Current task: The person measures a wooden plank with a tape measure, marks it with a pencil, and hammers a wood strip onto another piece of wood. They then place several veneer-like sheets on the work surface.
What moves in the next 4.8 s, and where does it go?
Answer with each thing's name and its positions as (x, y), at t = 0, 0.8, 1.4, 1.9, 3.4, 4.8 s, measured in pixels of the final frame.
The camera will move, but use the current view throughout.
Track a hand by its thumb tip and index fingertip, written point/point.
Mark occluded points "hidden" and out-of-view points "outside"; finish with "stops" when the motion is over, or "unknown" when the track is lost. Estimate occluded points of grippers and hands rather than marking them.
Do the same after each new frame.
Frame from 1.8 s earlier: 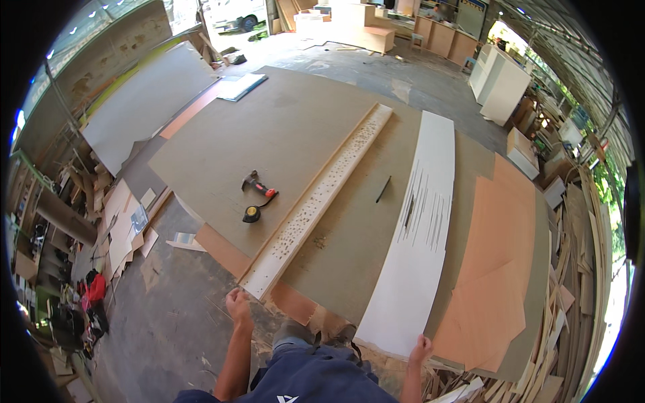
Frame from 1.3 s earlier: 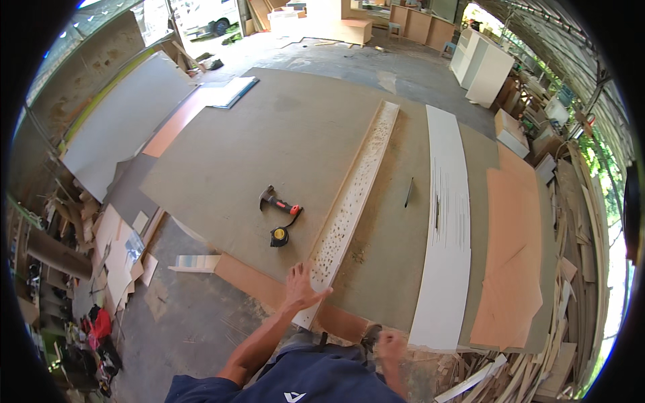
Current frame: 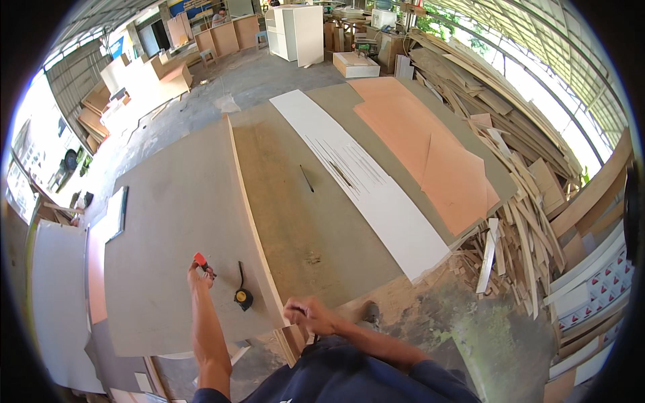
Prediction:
claw hammer with red and black handle: (205, 266) (313, 272) (305, 279) (288, 275) (279, 275) (281, 239)
long speckled wooden plank with crosspiece: (250, 224) (260, 229) (254, 230) (251, 228) (258, 246) (248, 251)
left hand: (194, 258)/(202, 263) (282, 294)/(253, 279) (289, 308)/(275, 290) (284, 308)/(273, 294) (292, 363)/(270, 341) outside/(277, 387)
right hand: (284, 316)/(287, 316) (324, 268)/(316, 276) (300, 278)/(303, 283) (295, 272)/(297, 277) (283, 266)/(284, 273) (282, 235)/(282, 242)

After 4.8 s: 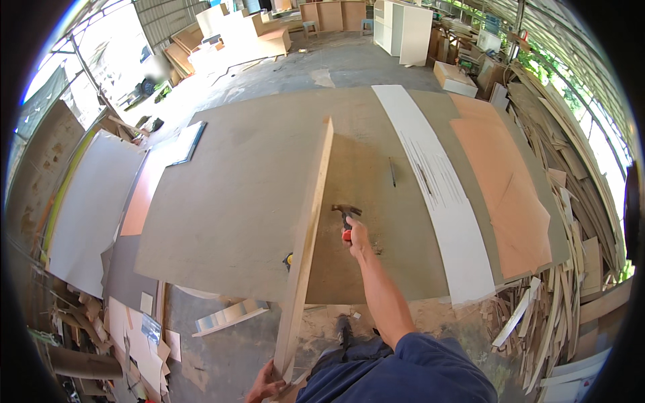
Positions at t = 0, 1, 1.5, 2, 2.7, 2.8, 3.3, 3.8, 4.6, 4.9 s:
claw hammer with red and black handle: (347, 221) (446, 278) (423, 262) (424, 256) stops
black and yellow tape measure: (289, 261) (289, 261) (291, 262) (322, 251) (403, 254) (402, 252) (450, 200) (440, 181) stops
long speckled wooden plank with crosspiece: (311, 222) (339, 206) (332, 196) (332, 196) (332, 196) (332, 196) (332, 196) (332, 196) (333, 180) (334, 180)
left hand: (286, 384)/(282, 359) (350, 305)/(339, 279) (295, 272)/(283, 252) (330, 268)/(320, 246) (400, 269)/(392, 255) (398, 264)/(392, 250) (355, 195)/(356, 193) (344, 189)/(344, 186) (344, 283)/(312, 259) (344, 282)/(313, 260)
right hand: (348, 217)/(345, 224) (441, 284)/(440, 283) (417, 272)/(431, 263) (389, 276)/(405, 253) (391, 268)/(397, 252) (393, 266)/(397, 250) (445, 210)/(443, 205) (435, 189)/(433, 187) stops

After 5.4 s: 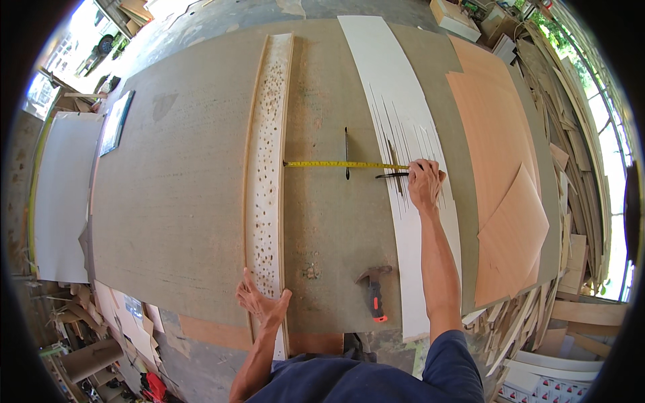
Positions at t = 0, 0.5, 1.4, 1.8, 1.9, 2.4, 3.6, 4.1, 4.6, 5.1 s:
claw hammer with red and black handle: (375, 291) (375, 291) (375, 291) (375, 291) (375, 291) (375, 291) (375, 291) (375, 291) (355, 277) (256, 300)
black and yellow tape measure: (418, 169) (418, 169) (418, 170) (418, 169) (417, 170) (417, 170) (207, 285) (205, 297) stops
left hand: (283, 294)/(245, 271) (281, 293)/(244, 269) (282, 294)/(238, 270) (282, 293)/(240, 269) (282, 293)/(239, 269) (286, 292)/(239, 268) (304, 283)/(254, 252) (294, 282)/(247, 254) (286, 279)/(248, 255) (286, 280)/(251, 256)
right hand: (413, 171)/(410, 168) (412, 171)/(410, 168) (412, 172)/(410, 168) (412, 172)/(409, 168) (411, 171)/(409, 167) (411, 172)/(408, 168) (211, 299)/(196, 289) (379, 287)/(399, 282) (357, 279)/(362, 284) (276, 300)/(285, 292)

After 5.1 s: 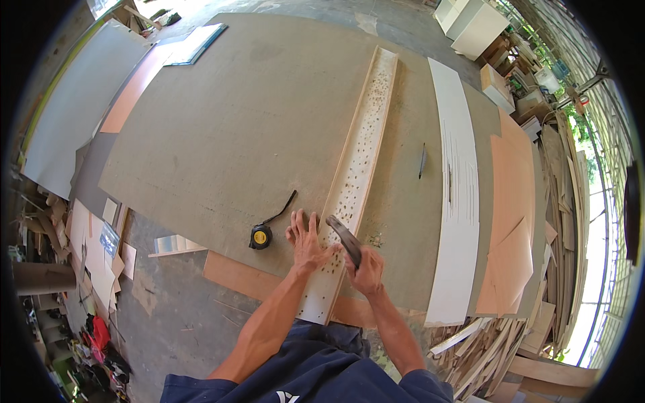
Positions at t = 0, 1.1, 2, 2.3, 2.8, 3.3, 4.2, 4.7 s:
claw hammer with red and black handle: (348, 242) (368, 231) (385, 112) (381, 99) (372, 95) (389, 126) (352, 226) (308, 210)
left hand: (340, 247)/(313, 215) (337, 234)/(309, 203) (350, 198)/(325, 174) stops
right hand: (346, 254)/(356, 249) (359, 240)/(360, 245) (380, 122)/(385, 131) (374, 110)/(379, 116) (371, 106)/(381, 113) (378, 138)/(377, 150) (342, 235)/(350, 242) (298, 225)/(310, 214)

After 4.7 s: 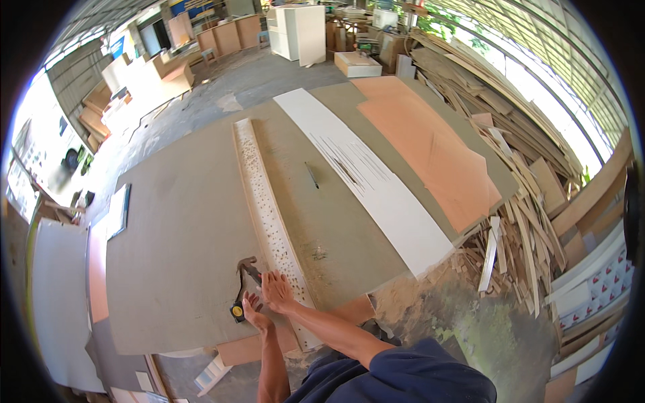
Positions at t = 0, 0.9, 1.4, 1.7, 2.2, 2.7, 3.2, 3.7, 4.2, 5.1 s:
claw hammer with red and black handle: (252, 272) (238, 281) stops
long white laminate sheet with slits: (361, 176) (361, 176) (347, 182) (355, 173) (349, 191) (342, 218) (352, 271) (386, 283) (339, 268) (293, 220)
left hand: (243, 300)/(247, 291) (376, 287)/(383, 290) (387, 287)/(384, 289) (408, 272)/(396, 269) (392, 298)/(374, 303) (368, 377)/(362, 372) outside outside outside (353, 360)/(340, 355)
right hand: (261, 288)/(264, 275) (471, 237)/(467, 239) (498, 201)/(491, 204) (496, 195)/(490, 195) (461, 191)/(453, 192) (390, 236)/(375, 235) (397, 279)/(396, 288) (420, 305)/(421, 313) (373, 282)/(377, 288) (335, 218)/(333, 215)

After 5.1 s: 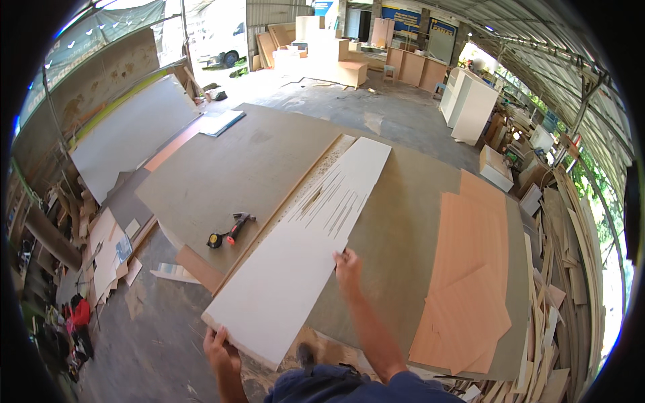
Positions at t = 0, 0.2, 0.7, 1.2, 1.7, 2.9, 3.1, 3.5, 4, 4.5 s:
long white laminate sheet with slits: (310, 230) (315, 248) (312, 242) (313, 241) (316, 239) (322, 231) stops
left hand: (221, 326)/(221, 316) (231, 351)/(230, 344) (238, 338)/(240, 340) (242, 334)/(244, 338) (246, 331)/(248, 337) (252, 323)/(256, 328) stops
right hand: (334, 254)/(336, 252) (331, 292)/(341, 282) (320, 289)/(331, 275) (316, 291)/(330, 274) (316, 288)/(332, 272) (320, 280)/(337, 266) stops

